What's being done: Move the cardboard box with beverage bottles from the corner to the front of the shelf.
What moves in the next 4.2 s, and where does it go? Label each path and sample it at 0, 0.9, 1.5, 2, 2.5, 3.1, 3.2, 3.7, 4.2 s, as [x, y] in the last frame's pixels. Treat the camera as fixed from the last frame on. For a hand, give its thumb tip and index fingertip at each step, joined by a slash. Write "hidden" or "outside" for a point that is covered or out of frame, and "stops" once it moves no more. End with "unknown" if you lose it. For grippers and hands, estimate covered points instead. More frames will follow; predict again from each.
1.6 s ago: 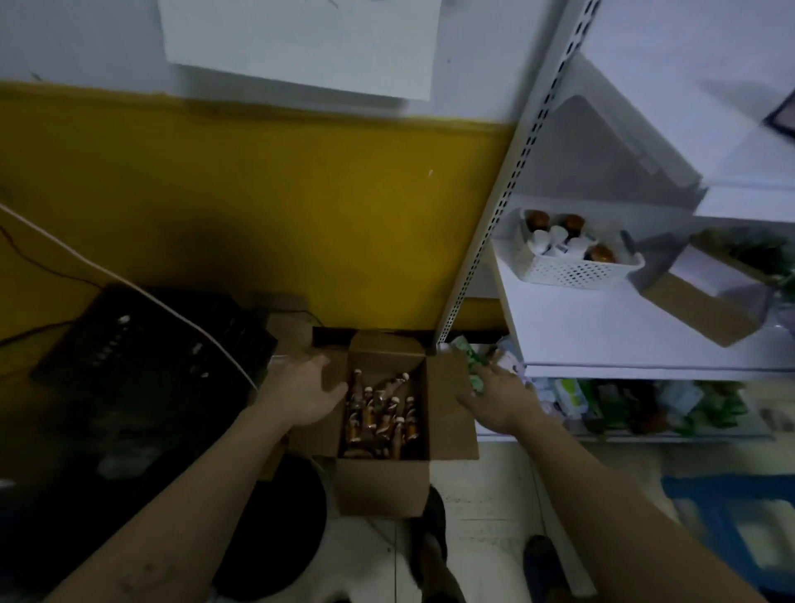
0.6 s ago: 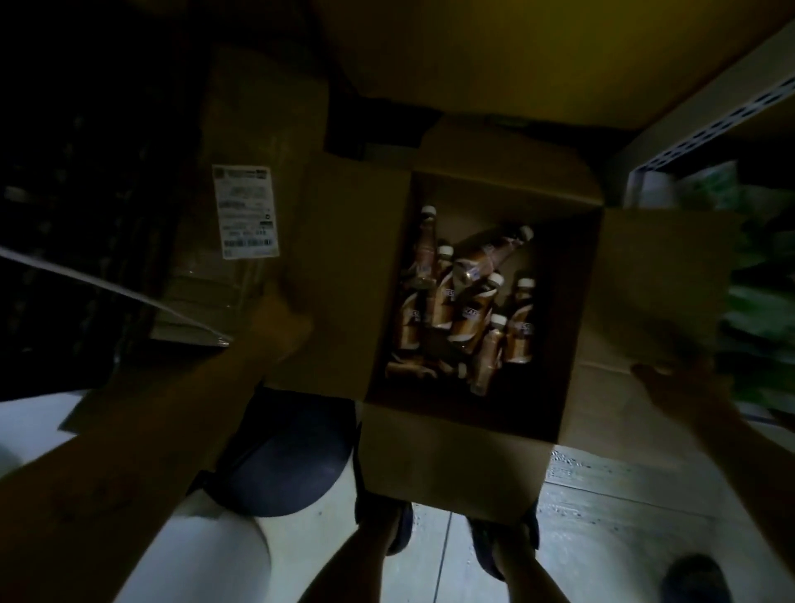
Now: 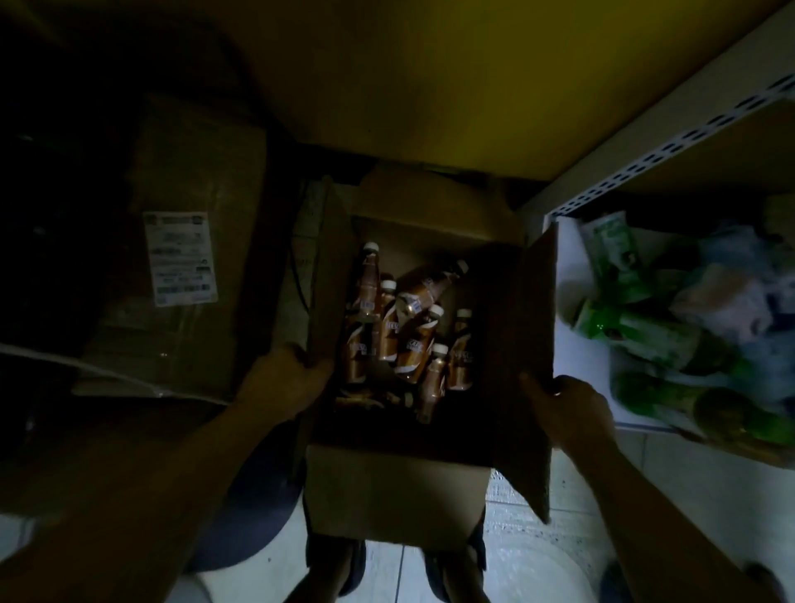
open cardboard box: [416, 354] [432, 402] hidden hidden hidden hidden hidden hidden hidden
left hand: [333, 356]/[313, 361] [248, 385]/[216, 423] unknown
right hand: [522, 369]/[537, 402] [675, 455]/[665, 451] unknown

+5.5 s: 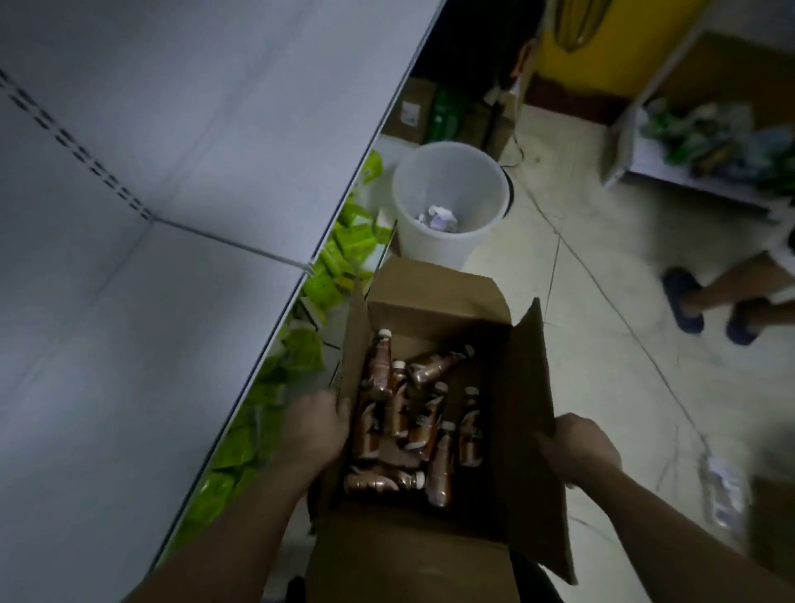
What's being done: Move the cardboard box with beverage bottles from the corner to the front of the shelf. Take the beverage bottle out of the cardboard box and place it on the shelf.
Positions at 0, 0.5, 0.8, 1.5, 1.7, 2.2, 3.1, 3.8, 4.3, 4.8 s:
open cardboard box: [429, 429] [470, 467] [451, 471] [420, 525] [425, 514] [434, 492] stops
brown Nescafe bottle: [368, 430] [368, 430] [368, 430] [368, 430] [368, 430] [386, 440] [395, 468] [430, 417] [359, 517] [143, 409]
brown Nescafe bottle: [441, 466] [441, 466] [441, 466] [441, 466] [441, 466] [432, 511] [440, 499] [475, 519] [420, 595] [215, 449]
left hand: [345, 395]/[333, 418] [398, 413]/[387, 418] [398, 410]/[391, 422] [373, 440]/[364, 427] [399, 444]/[407, 426] [412, 484]/[391, 449] [417, 483]/[408, 472] [409, 559]/[413, 477] outside [160, 593]/[79, 554]
right hand: [535, 431]/[550, 446] [539, 469]/[544, 486] [518, 467]/[521, 482] [510, 522]/[518, 534] [527, 533]/[542, 522] [434, 501]/[443, 501] [425, 500]/[436, 504] [439, 544]/[469, 527] outside [180, 555]/[185, 514]

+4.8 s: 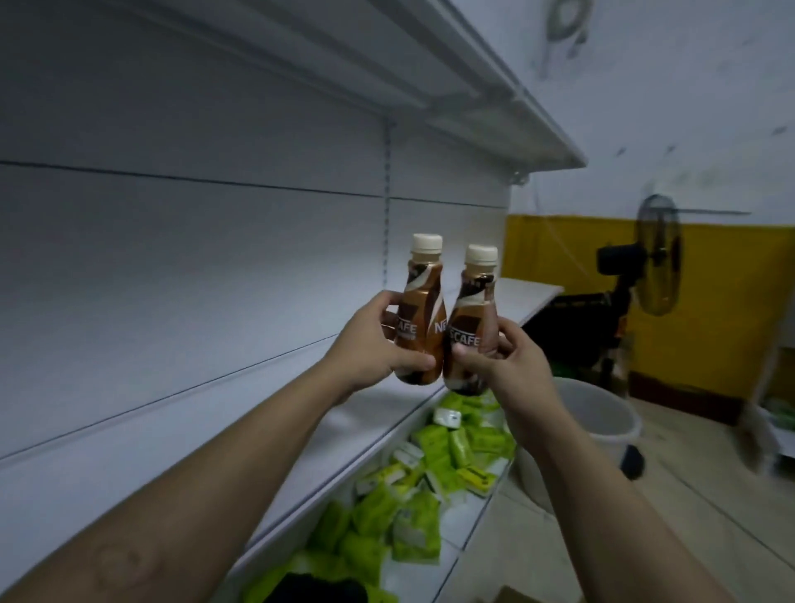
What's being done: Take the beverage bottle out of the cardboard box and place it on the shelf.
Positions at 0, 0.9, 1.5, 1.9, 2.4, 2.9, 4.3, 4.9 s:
brown Nescafe bottle: [421, 313] outside outside outside outside outside stops
brown Nescafe bottle: [472, 323] outside outside outside outside outside outside outside
left hand: [436, 363]/[417, 302] outside outside outside outside outside [193, 487]/[178, 402] [525, 596]/[499, 519]
right hand: [452, 349]/[467, 320] outside outside outside outside outside [191, 478]/[241, 370] [539, 586]/[568, 520]

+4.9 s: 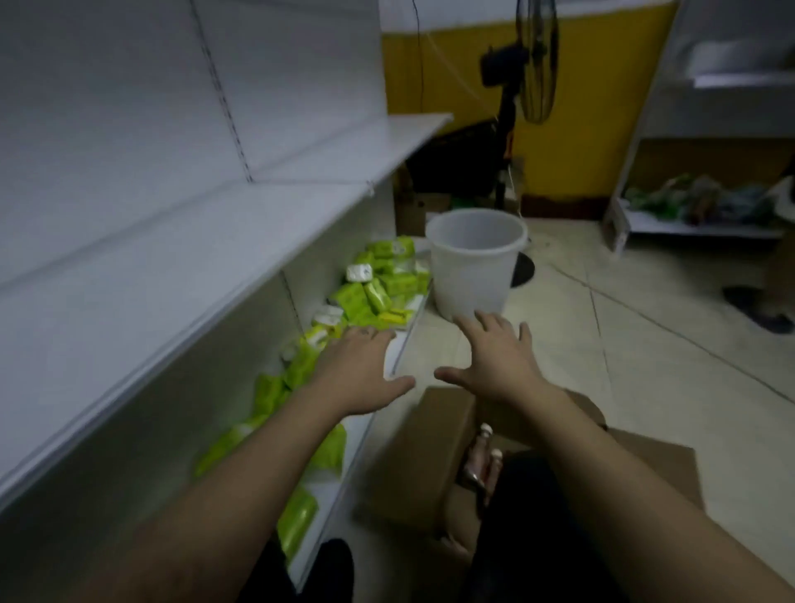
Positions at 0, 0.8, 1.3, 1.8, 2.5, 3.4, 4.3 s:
brown Nescafe bottle: hidden [483, 554] [477, 545] [490, 488] [409, 274] outside outside
brown Nescafe bottle: hidden [518, 498] [527, 512] [548, 471] [472, 264] outside outside
left hand: [419, 376]/[394, 328] [485, 539]/[491, 526] [466, 562]/[473, 539] [482, 500]/[487, 463] [427, 324]/[396, 268] outside outside
right hand: [433, 366]/[456, 311] [513, 519]/[527, 523] [505, 529]/[538, 537] [537, 480]/[550, 492] [443, 316]/[463, 287] outside/[30, 172] outside

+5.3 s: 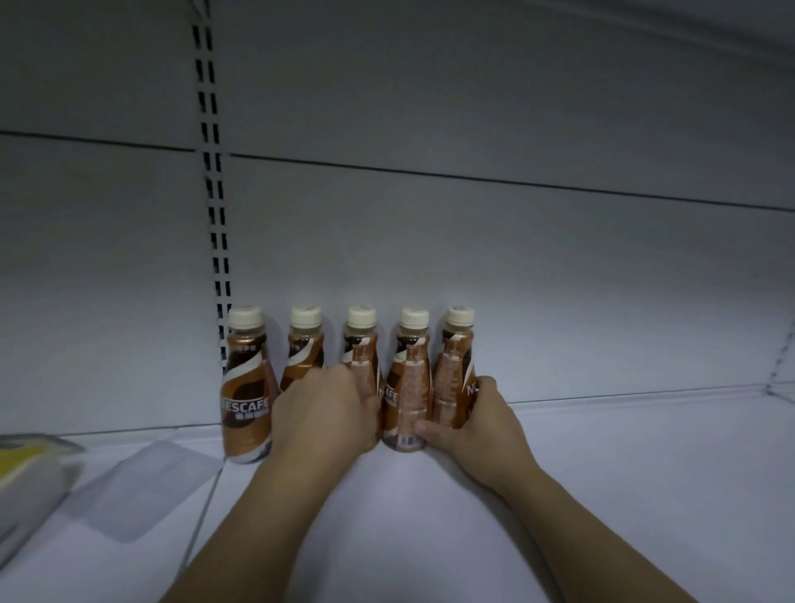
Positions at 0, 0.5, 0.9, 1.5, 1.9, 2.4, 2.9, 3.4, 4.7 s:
left hand: [379, 388]/[360, 405] [376, 408]/[357, 419] [384, 415]/[363, 431] outside outside outside outside outside outside
right hand: [408, 427]/[453, 385] [406, 419]/[451, 384] [406, 444]/[453, 393] outside outside outside outside outside outside

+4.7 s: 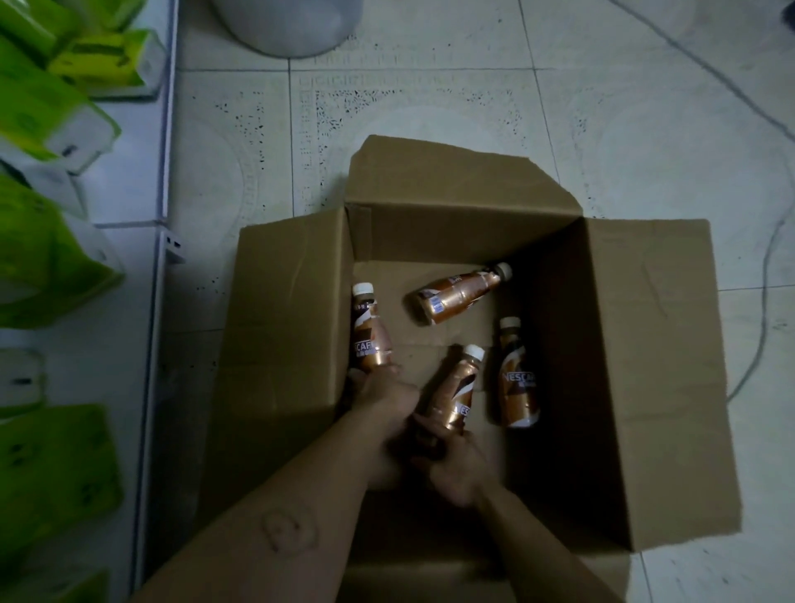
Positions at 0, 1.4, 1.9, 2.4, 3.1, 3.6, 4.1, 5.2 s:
brown Nescafe bottle: [369, 336] [412, 334] hidden hidden hidden hidden hidden hidden
brown Nescafe bottle: [452, 398] [469, 315] hidden hidden hidden hidden hidden hidden
left hand: [412, 386]/[400, 365] [426, 373]/[403, 330] unknown
right hand: [410, 452]/[411, 412] [446, 375]/[456, 331] unknown

